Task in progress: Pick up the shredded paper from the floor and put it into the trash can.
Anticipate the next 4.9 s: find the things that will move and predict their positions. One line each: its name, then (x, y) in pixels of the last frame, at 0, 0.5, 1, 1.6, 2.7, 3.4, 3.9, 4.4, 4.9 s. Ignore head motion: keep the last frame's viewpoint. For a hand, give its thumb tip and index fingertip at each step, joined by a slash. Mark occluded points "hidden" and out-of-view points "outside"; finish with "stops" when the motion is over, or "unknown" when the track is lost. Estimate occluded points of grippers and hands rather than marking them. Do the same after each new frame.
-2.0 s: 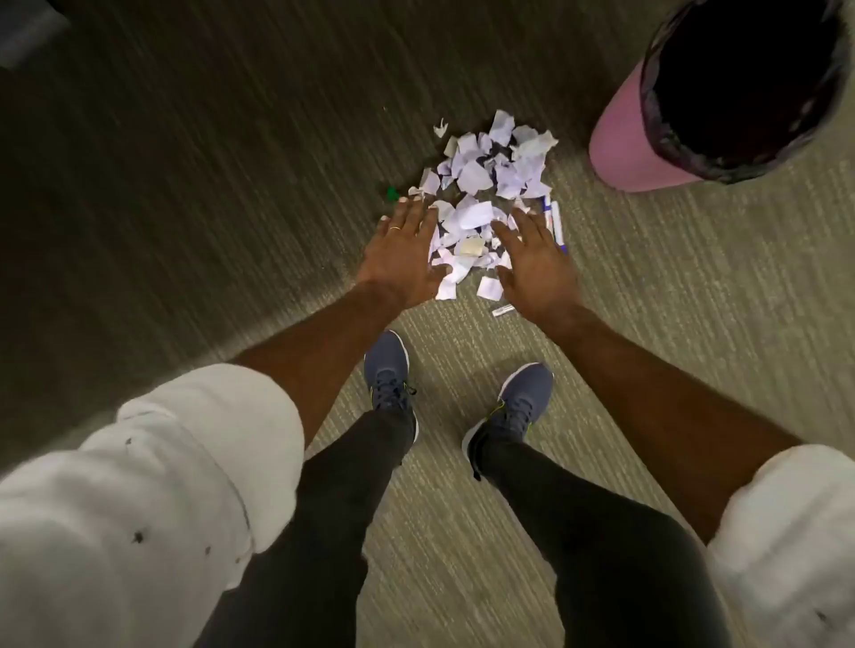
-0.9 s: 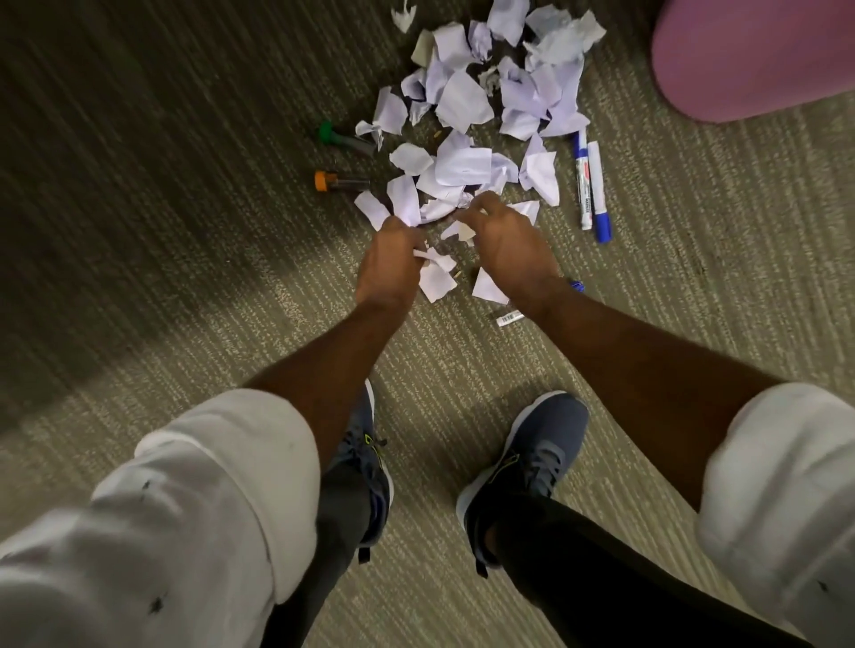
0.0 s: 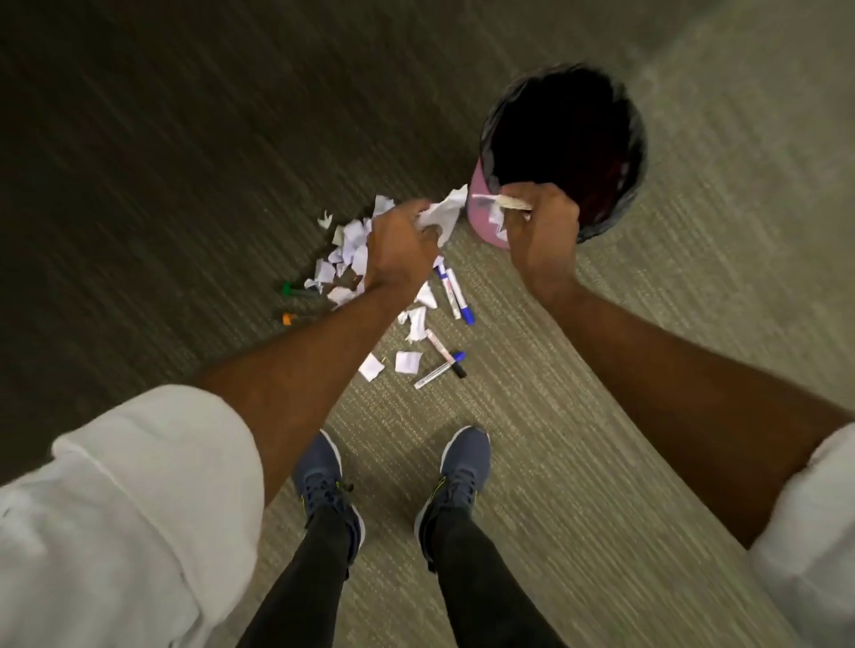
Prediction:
white paper scraps: (445, 214) (566, 192) hidden hidden hidden hidden hidden hidden hidden
cream and white paper scraps: (502, 207) (603, 189) hidden hidden hidden hidden hidden hidden hidden
white paper scraps: (370, 366) (370, 366) (370, 366) (370, 366) (369, 357) (363, 363) (387, 305) (542, 157) hidden
square white paper scrap: (407, 362) (407, 362) (407, 362) (407, 362) (407, 332) (411, 317) (459, 257) (612, 148) hidden
left hand: (435, 228)/(427, 208) (565, 150)/(527, 111) (495, 214)/(491, 181) (344, 373)/(323, 351) (370, 380)/(376, 372) (364, 367)/(361, 357) (396, 308)/(391, 295) (553, 163)/(546, 144) (587, 120)/(578, 81)
right hand: (510, 206)/(500, 198) (608, 169)/(616, 136) (537, 238)/(533, 212) (412, 358)/(404, 330) (422, 343)/(393, 311) (410, 328)/(411, 305) (452, 273)/(464, 246) (578, 160)/(603, 156) (624, 132)/(632, 141)

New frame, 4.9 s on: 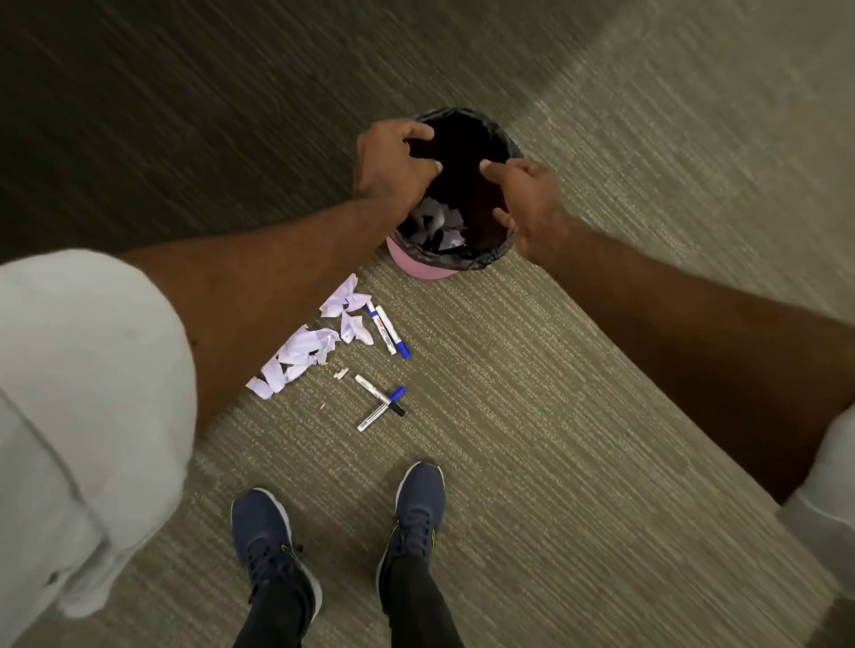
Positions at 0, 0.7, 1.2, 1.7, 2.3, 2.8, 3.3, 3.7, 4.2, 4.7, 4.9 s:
white paper scraps: (271, 375) (271, 375) (264, 368) (276, 362) (256, 354) (292, 236) (442, 173) (445, 190) hidden hidden hidden
white paper scraps: (307, 343) (307, 343) (307, 343) (294, 334) (299, 329) (342, 207) (484, 154) (466, 181) hidden hidden hidden
left hand: (440, 160)/(426, 127) (289, 300)/(283, 281) (272, 368)/(255, 369) (286, 372)/(279, 365) (260, 361)/(260, 348) (296, 255)/(289, 231) (437, 186)/(441, 174) (436, 169)/(433, 159) (286, 278)/(287, 267) (290, 394)/(290, 378) (309, 392)/(305, 363)
right hand: (479, 167)/(492, 174) (359, 317)/(361, 288) (324, 367)/(298, 346) (318, 349)/(298, 340) (312, 330)/(302, 325) (352, 229)/(351, 228) (470, 188)/(466, 169) (483, 175)/(475, 162) (388, 294)/(378, 267) (347, 382)/(329, 360) (344, 374)/(317, 355)

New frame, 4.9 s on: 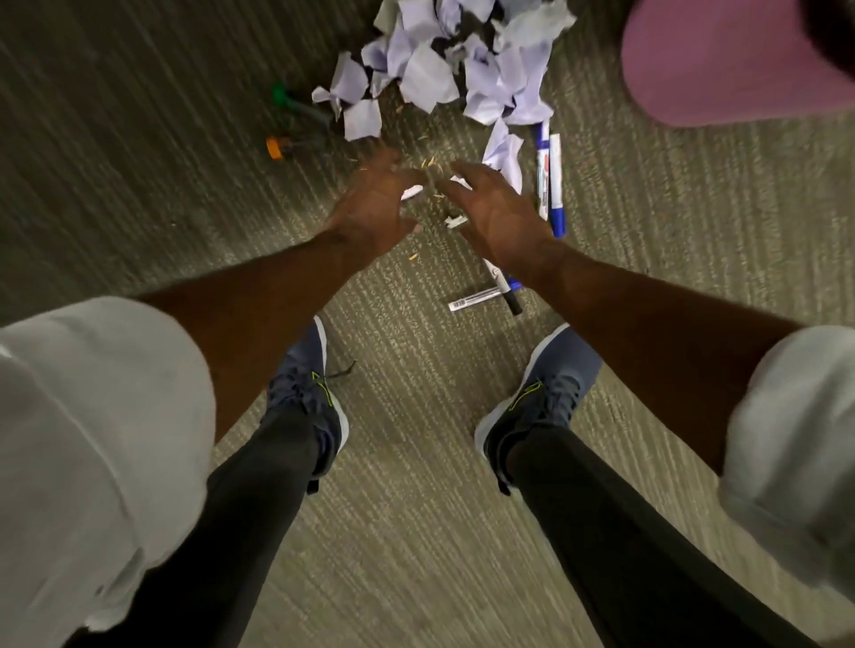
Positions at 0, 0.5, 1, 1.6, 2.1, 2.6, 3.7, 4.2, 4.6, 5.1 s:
white paper scraps: (412, 192) (388, 177) (387, 167) (400, 153) outside outside hidden hidden hidden hidden
white paper scraps: (504, 154) (504, 154) (501, 143) (531, 124) outside outside hidden hidden hidden hidden
white paper scraps: (427, 78) (427, 78) (427, 78) (427, 78) (427, 78) (427, 78) (427, 78) (441, 74) (441, 92) (457, 49)
white paper scraps: (501, 80) (501, 80) (501, 80) (501, 80) (501, 80) (501, 80) (501, 80) (481, 75) (488, 65) (520, 25)
left hand: (413, 232)/(421, 184) (376, 194)/(388, 160) (366, 163)/(379, 150) (380, 151)/(385, 137) outside outside (473, 87)/(471, 39) (450, 114)/(454, 58) (429, 81)/(431, 61) (442, 24)/(446, 25)
right hand: (473, 227)/(445, 179) (461, 218)/(437, 205) (503, 186)/(485, 131) (511, 160)/(502, 157) (763, 9)/outside outside (585, 112)/(558, 74) (492, 111)/(483, 46) (499, 74)/(486, 38) (546, 47)/outside

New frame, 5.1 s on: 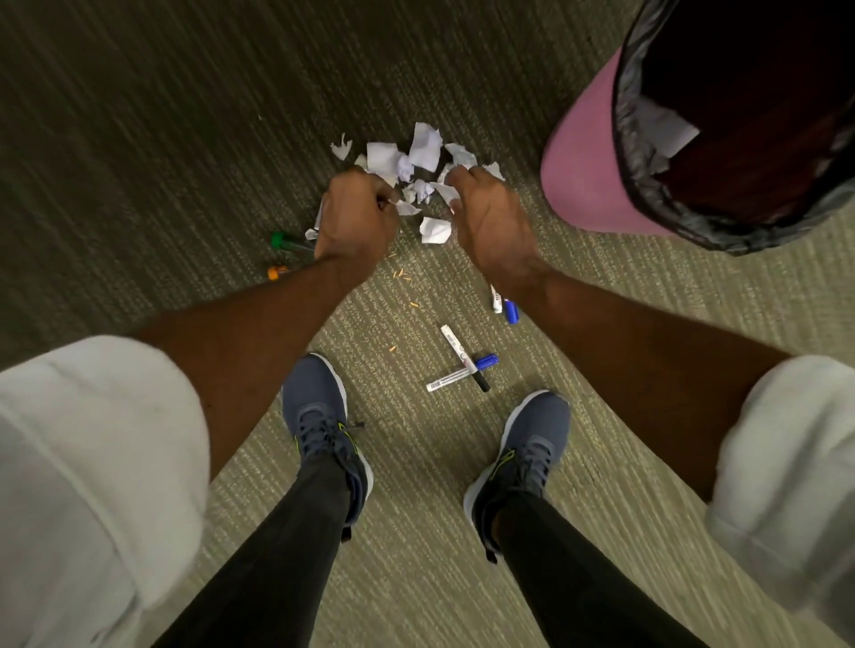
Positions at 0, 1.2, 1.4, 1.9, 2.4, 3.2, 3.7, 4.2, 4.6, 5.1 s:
white paper scraps: (406, 207) (736, 128) (751, 142) hidden hidden hidden hidden hidden hidden hidden
white paper scraps: (449, 191) outside (851, 133) hidden hidden hidden hidden hidden hidden hidden
white paper scraps: (330, 219) (330, 219) (330, 219) (330, 219) (330, 219) (337, 220) (350, 224) (353, 206) (365, 211) (406, 176)
white paper scraps: (434, 230) (434, 230) (434, 230) (434, 230) (434, 230) (434, 230) (431, 241) (410, 192) (418, 219) (482, 176)
left hand: (389, 202)/(394, 199) (762, 147)/(778, 136) (759, 153)/(775, 124) (639, 231)/(664, 157) (390, 290)/(377, 236) (338, 236)/(332, 210) (346, 231)/(347, 224) (358, 211)/(376, 179) (357, 220)/(363, 217) (405, 190)/(407, 187)
right hand: (468, 206)/(453, 175) outside (853, 173)/outside (724, 218)/(750, 118) (502, 268)/(488, 212) (445, 246)/(418, 210) (441, 247)/(427, 234) (418, 207)/(400, 174) (422, 214)/(411, 202) (492, 176)/(478, 167)

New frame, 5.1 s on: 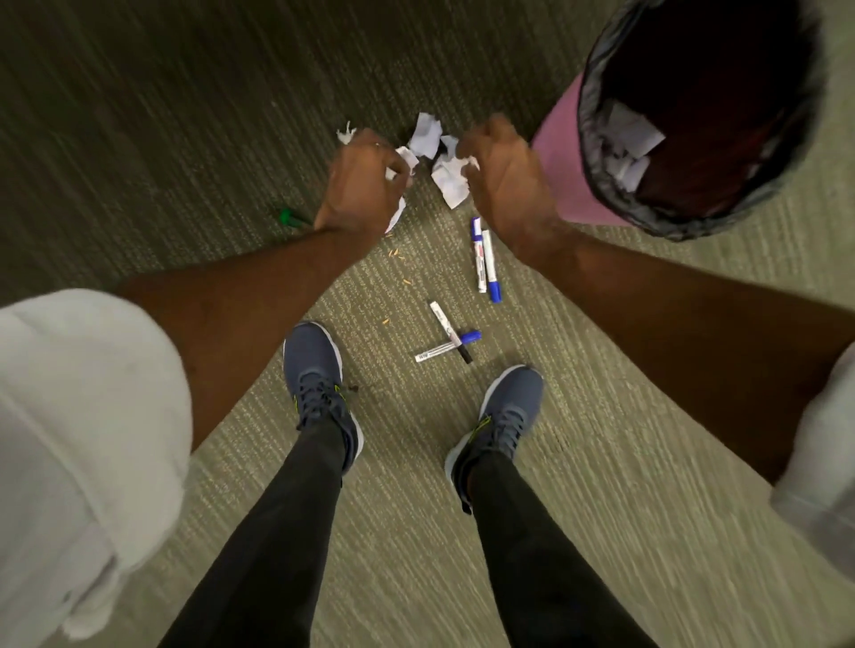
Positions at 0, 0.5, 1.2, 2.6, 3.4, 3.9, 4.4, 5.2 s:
white paper scraps: (403, 162) (645, 109) hidden hidden hidden hidden hidden hidden
white paper scraps: (468, 164) (709, 101) hidden hidden hidden hidden hidden hidden
small crumpled paper scraps: (346, 134) (346, 134) (346, 134) (346, 134) (346, 134) (357, 150) (344, 165) (502, 119)
white paper scrap: (397, 214) (397, 214) (397, 214) (397, 214) (378, 206) (398, 220) (416, 226) (603, 128)
left hand: (402, 174)/(404, 171) (651, 130)/(645, 113) (819, 112)/(801, 12) (308, 245)/(328, 215) (339, 216)/(344, 215) (353, 148)/(357, 152) (337, 161)/(343, 162) (501, 121)/(505, 112)
right hand: (475, 165)/(464, 156) (727, 102)/(712, 78) (812, 120)/(826, 75) (394, 231)/(383, 190) (373, 228)/(365, 221) (405, 236)/(388, 221) (422, 242)/(406, 228) (613, 178)/(589, 138)

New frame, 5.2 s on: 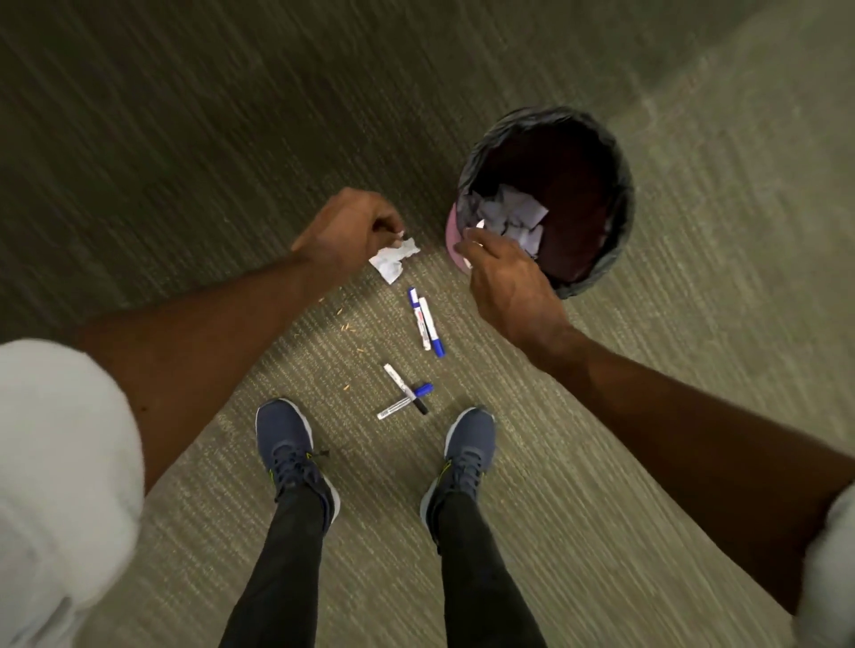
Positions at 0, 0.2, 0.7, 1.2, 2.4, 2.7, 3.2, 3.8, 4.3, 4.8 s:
small crumpled paper scraps: (399, 235) (467, 213) hidden hidden hidden hidden hidden hidden hidden hidden
white paper scrap: (474, 234) (519, 254) hidden hidden hidden hidden hidden hidden hidden hidden
cream and white paper scraps: (328, 260) (328, 260) (328, 260) (328, 260) (346, 255) (346, 254) (330, 239) (488, 195) (500, 238) (500, 238)
white paper scraps: (398, 251) (398, 251) (398, 251) (398, 251) (384, 250) (387, 243) (406, 232) (534, 200) (529, 242) (529, 242)
left hand: (395, 241)/(398, 234) (464, 216)/(469, 208) (538, 219)/(538, 203) (383, 302)/(378, 280) (347, 269)/(346, 255) (332, 264)/(333, 265) (318, 253)/(319, 261) (506, 203)/(484, 207) (541, 196)/(513, 229) (399, 287)/(387, 261)
right hand: (484, 272)/(461, 246) (542, 267)/(519, 235) (587, 260)/(576, 218) (479, 315)/(457, 281) (386, 257)/(379, 240) (381, 254)/(387, 240) (388, 244)/(406, 241) (529, 210)/(556, 202) (580, 222)/(599, 214) (454, 295)/(458, 271)

